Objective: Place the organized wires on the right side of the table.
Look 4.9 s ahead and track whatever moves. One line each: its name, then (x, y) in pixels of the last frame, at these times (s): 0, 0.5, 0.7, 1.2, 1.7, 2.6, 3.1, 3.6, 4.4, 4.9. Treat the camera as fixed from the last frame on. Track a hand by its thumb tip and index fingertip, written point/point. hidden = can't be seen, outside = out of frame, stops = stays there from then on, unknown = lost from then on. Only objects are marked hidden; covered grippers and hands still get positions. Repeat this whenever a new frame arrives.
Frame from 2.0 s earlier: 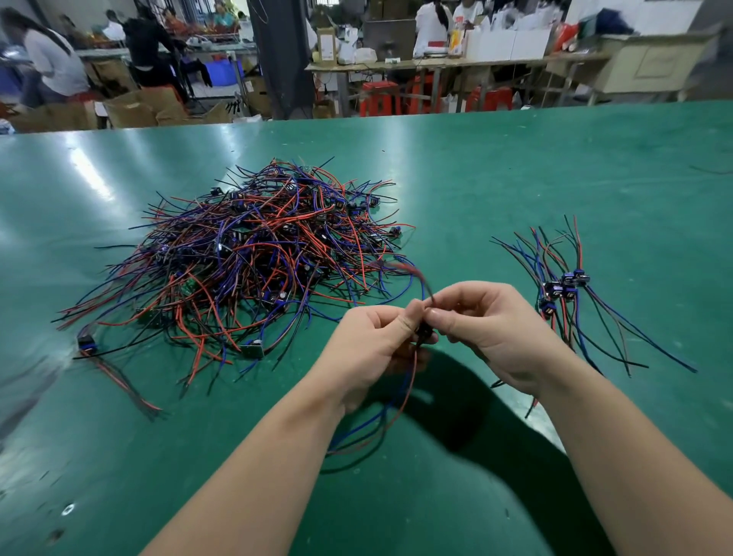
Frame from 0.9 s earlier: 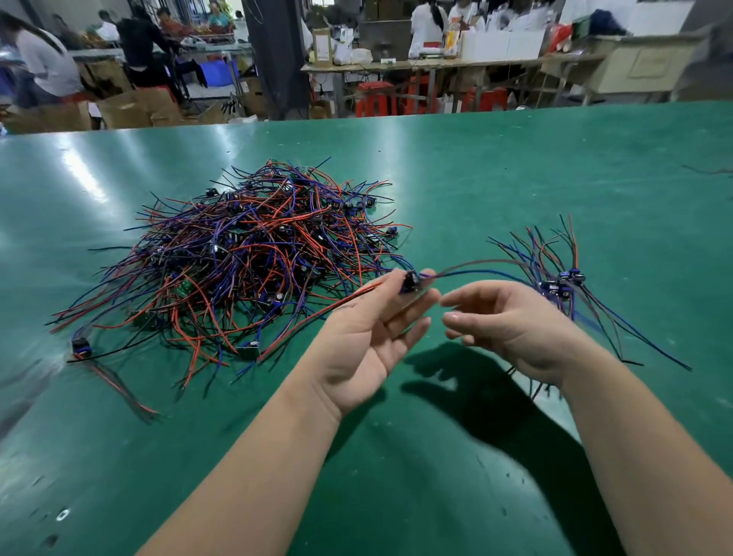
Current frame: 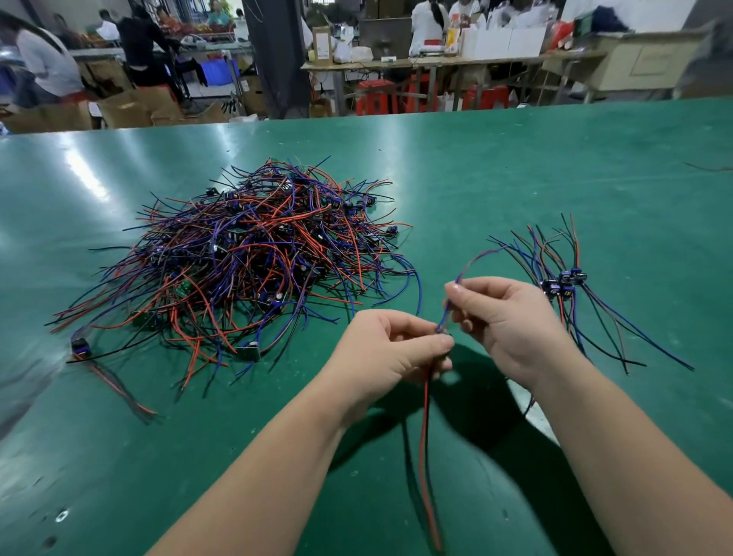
small circuit board with red, blue and black wires: (438, 342) (442, 371) (444, 379) (430, 388) (418, 316) (537, 299) (548, 299) (548, 299) hidden hidden
small circuit board with red, blue and black wires: hidden hidden hidden hidden hidden hidden hidden (399, 263) (457, 304) (437, 304)
left hand: (451, 343)/(447, 339) (449, 379)/(450, 377) (452, 385)/(453, 384) (441, 387)/(443, 378) (410, 308)/(421, 316) (381, 328)/(379, 306) (412, 306)/(420, 302) (386, 272)/(411, 289) (423, 301)/(430, 319) (454, 321)/(451, 292)
right hand: (444, 291)/(451, 292) (487, 267)/(488, 269) (500, 262)/(496, 268) (509, 266)/(481, 284) (400, 327)/(412, 313) (522, 292)/(521, 294) (442, 276)/(432, 282) (436, 322)/(423, 297) (463, 284)/(460, 282) (448, 286)/(452, 289)

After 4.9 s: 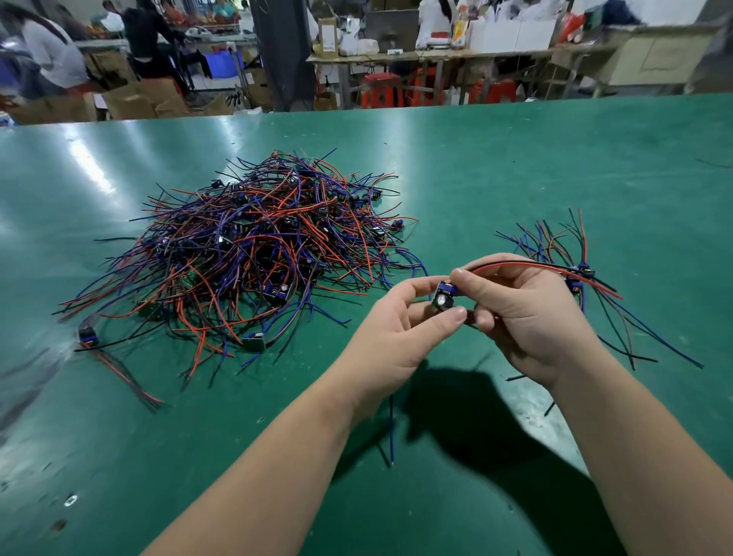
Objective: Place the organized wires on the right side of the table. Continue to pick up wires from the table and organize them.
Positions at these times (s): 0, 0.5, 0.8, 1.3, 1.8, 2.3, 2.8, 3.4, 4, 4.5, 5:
small circuit board with red, blue and black wires: (443, 297) (434, 308) (443, 340) (435, 348) (441, 332) (437, 285) (447, 309) (450, 341) (475, 362) (468, 294) (530, 298)
small circuit board with red, blue and black wires: (254, 340) (254, 340) (254, 340) (254, 340) (254, 340) (254, 340) (254, 340) (254, 340) (254, 340) (254, 340) (329, 331)
left hand: (460, 314)/(458, 286) (451, 301)/(449, 307) (463, 337)/(455, 339) (451, 353)/(442, 335) (442, 322)/(451, 312) (446, 310)/(424, 299) (453, 321)/(449, 317) (457, 344)/(453, 346) (481, 366)/(472, 366) (399, 292)/(407, 300) (298, 312)/(319, 291)
right hand: (456, 279)/(460, 282) (436, 292)/(443, 300) (487, 263)/(487, 271) (517, 255)/(508, 267) (487, 267)/(471, 271) (448, 278)/(442, 276) (446, 294)/(433, 279) (459, 285)/(449, 289) (590, 251)/(574, 245) (462, 302)/(453, 283) (516, 300)/(513, 291)

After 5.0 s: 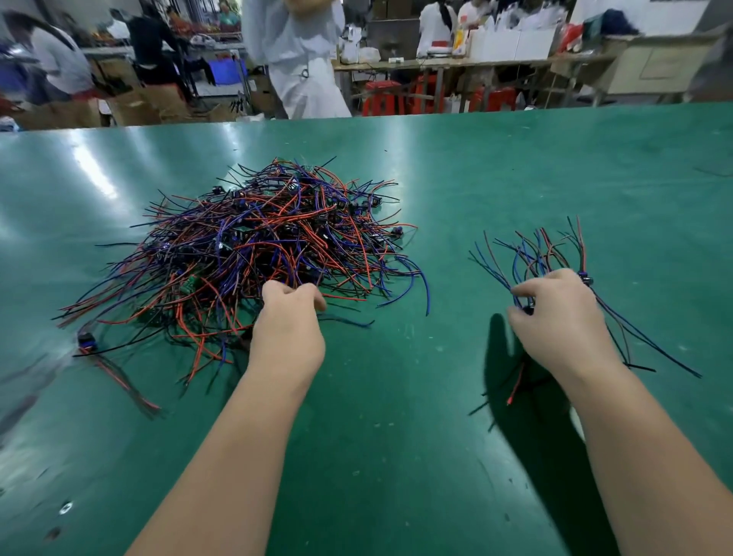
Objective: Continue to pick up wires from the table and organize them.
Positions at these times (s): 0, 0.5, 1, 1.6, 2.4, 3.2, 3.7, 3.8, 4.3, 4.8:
small circuit board with red, blue and black wires: (327, 340) (399, 331) (393, 365) (411, 293) (444, 356) (429, 286) (451, 293) (467, 300) (462, 369) (453, 367)
left hand: (297, 319)/(318, 299) (406, 286)/(383, 279) (413, 300)/(371, 298) (437, 297)/(442, 281) (473, 354)/(469, 364) (423, 286)/(434, 293) (453, 320)/(454, 296) (437, 324)/(459, 304) (478, 368)/(476, 370) (468, 360)/(467, 361)
right hand: (515, 308)/(511, 299) (406, 331)/(402, 306) (393, 353)/(397, 345) (465, 282)/(451, 259) (485, 273)/(493, 276) (455, 304)/(446, 296) (459, 280)/(450, 276) (463, 281)/(453, 276) (499, 271)/(491, 280) (535, 254)/(507, 269)

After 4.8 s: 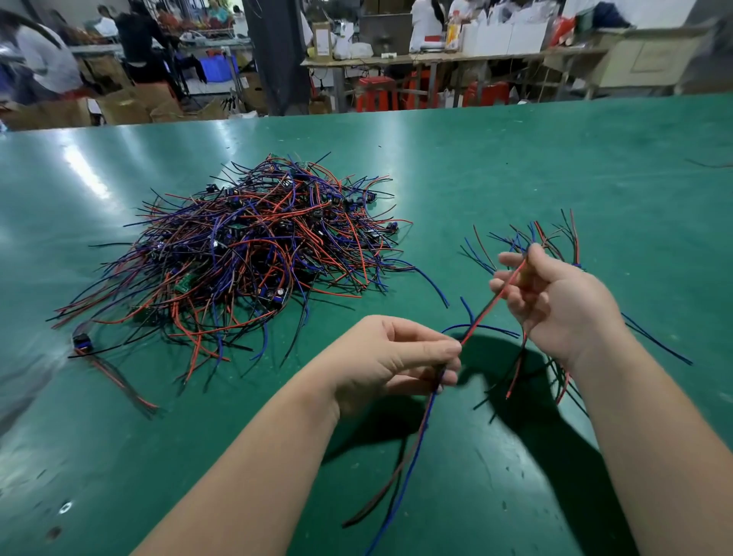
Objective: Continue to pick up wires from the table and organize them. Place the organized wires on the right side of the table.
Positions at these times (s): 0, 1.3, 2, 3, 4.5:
small circuit board with red, blue and black wires: (449, 358) (509, 308) (520, 305) hidden hidden
small circuit board with red, blue and black wires: hidden hidden hidden (441, 258) (433, 297)
left hand: (463, 349)/(463, 351) (370, 300)/(363, 286) (303, 307)/(292, 288) (437, 341)/(435, 324) (431, 279)/(450, 304)
right hand: (529, 245)/(501, 260) (519, 313)/(488, 298) (503, 307)/(518, 298) (446, 272)/(426, 276) (446, 283)/(430, 280)

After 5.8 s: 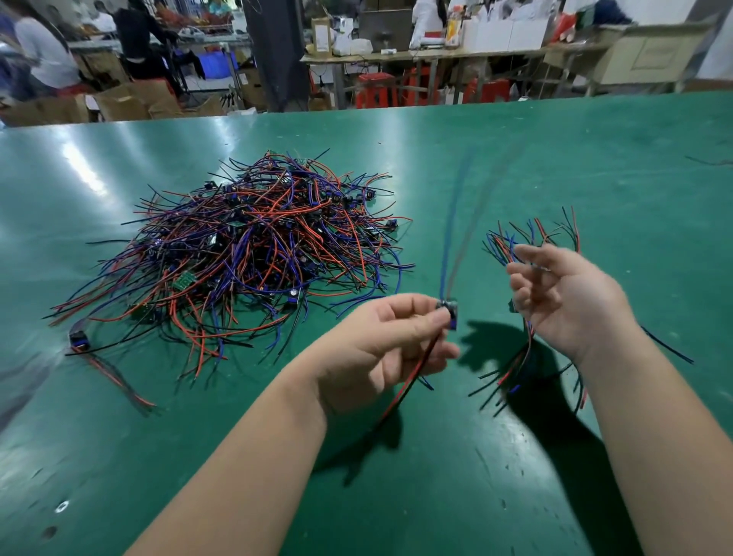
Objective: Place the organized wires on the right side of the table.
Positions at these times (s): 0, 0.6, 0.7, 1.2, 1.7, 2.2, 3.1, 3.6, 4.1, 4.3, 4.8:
small circuit board with red, blue and black wires: (448, 313) (425, 274) (441, 271) (443, 313) (463, 448) (429, 299) (519, 300) (509, 297) hidden hidden hidden
small circuit board with red, blue and black wires: (291, 299) (291, 299) (291, 299) (291, 299) (291, 299) (291, 299) (309, 285) (319, 277) (408, 283) (428, 297) (435, 296)
left hand: (455, 322)/(454, 318) (458, 300)/(431, 292) (452, 315)/(446, 296) (448, 319)/(444, 322) (495, 434)/(481, 432) (432, 294)/(430, 294) (331, 304)/(322, 279) (322, 278)/(325, 252) (400, 292)/(391, 230) (428, 309)/(419, 243) (449, 300)/(387, 244)
right hand: (531, 252)/(515, 253) (446, 271)/(442, 273) (458, 265)/(451, 264) (442, 286)/(440, 281) (551, 247)/(559, 246) (457, 256)/(474, 250) (498, 296)/(510, 303) (488, 282)/(480, 281) (440, 276)/(422, 268) (439, 280)/(433, 282) (442, 283)/(438, 280)

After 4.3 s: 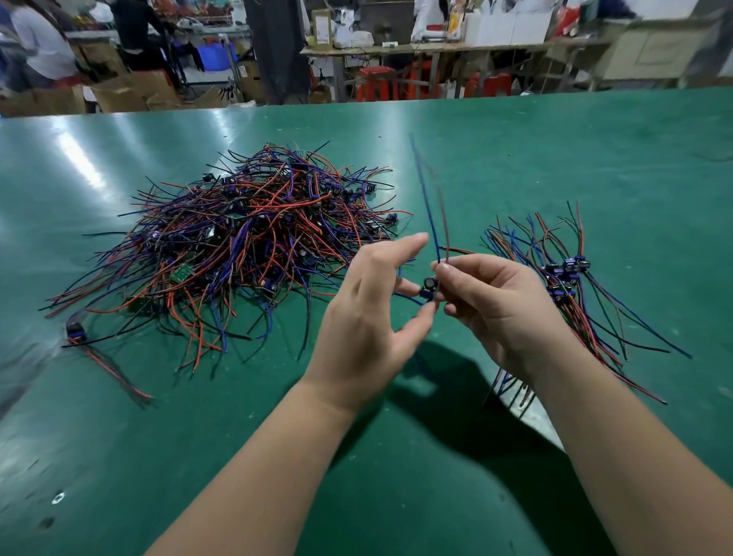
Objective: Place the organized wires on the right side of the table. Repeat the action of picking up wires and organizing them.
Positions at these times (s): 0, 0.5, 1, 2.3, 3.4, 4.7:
small circuit board with red, blue and black wires: (428, 289) (435, 288) (427, 305) (464, 317) (443, 319) (442, 335)
left hand: (428, 303)/(420, 235) (449, 292)/(387, 236) (433, 304)/(432, 306) (468, 321)/(462, 307) (463, 324)/(461, 326) (451, 327)/(453, 330)
right hand: (440, 273)/(434, 275) (442, 275)/(438, 273) (427, 284)/(424, 277) (539, 245)/(538, 255) (435, 297)/(442, 298) (529, 233)/(492, 257)

